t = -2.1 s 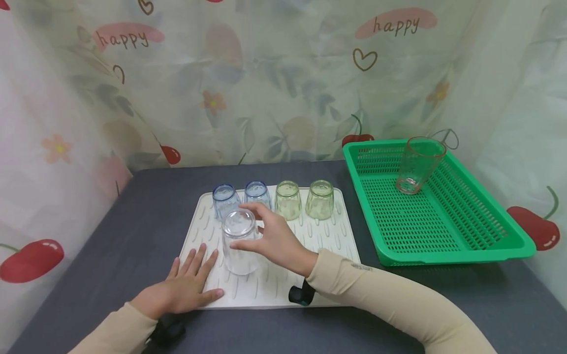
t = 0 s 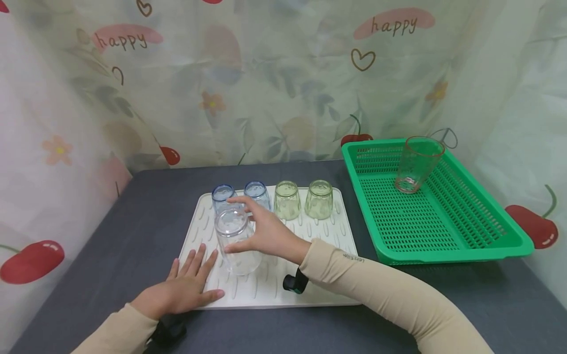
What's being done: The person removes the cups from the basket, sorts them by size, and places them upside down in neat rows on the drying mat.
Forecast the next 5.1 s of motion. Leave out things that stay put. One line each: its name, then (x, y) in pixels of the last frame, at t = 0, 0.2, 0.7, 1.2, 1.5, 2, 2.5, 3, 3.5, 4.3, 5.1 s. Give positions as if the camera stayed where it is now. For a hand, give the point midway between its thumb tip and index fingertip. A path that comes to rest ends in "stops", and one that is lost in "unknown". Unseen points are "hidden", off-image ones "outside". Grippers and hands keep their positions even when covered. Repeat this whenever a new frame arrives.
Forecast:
tall pink glass: (417, 165) (417, 165) (417, 165) (417, 165) (417, 165) (417, 165) (415, 164) (415, 165) (413, 168) (408, 145) (331, 173)
right hand: (228, 223) (228, 219) (261, 178) (363, 106) (397, 111) (415, 122) (419, 136) (418, 146) (416, 149) (415, 122) (338, 162)

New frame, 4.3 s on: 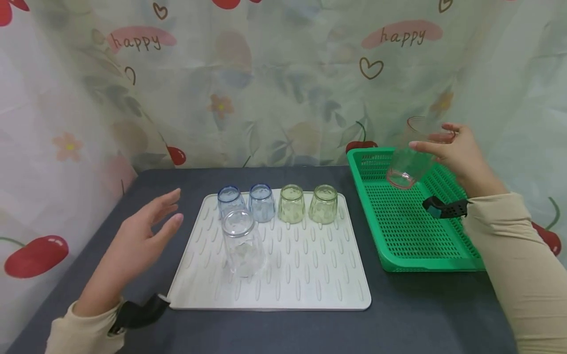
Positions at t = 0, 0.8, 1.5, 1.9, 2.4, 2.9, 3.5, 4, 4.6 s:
tall pink glass: (415, 153) (341, 178) (298, 226) (298, 231) (297, 232) (291, 218) (302, 206) (314, 208) (308, 225)
left hand: (190, 203) (243, 206) (289, 215) (295, 218) (295, 216) (283, 205) (255, 199) (263, 207) (229, 200)
right hand: (422, 131) (345, 168) (298, 218) (295, 222) (294, 224) (295, 237) (332, 212) (349, 189) (321, 204)

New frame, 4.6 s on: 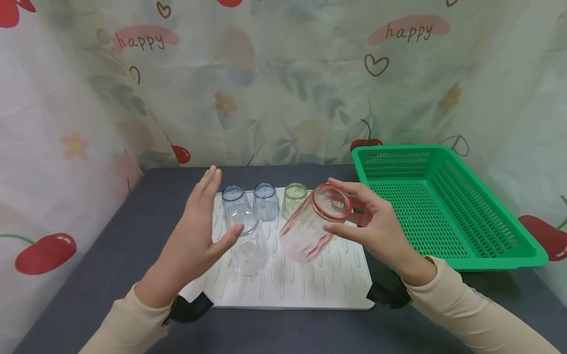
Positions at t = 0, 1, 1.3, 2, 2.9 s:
tall pink glass: (314, 223) (304, 239) stops
left hand: (233, 199) (227, 241) (230, 249) (235, 263) unknown
right hand: (326, 202) (304, 220) (301, 222) (297, 223) (296, 220)

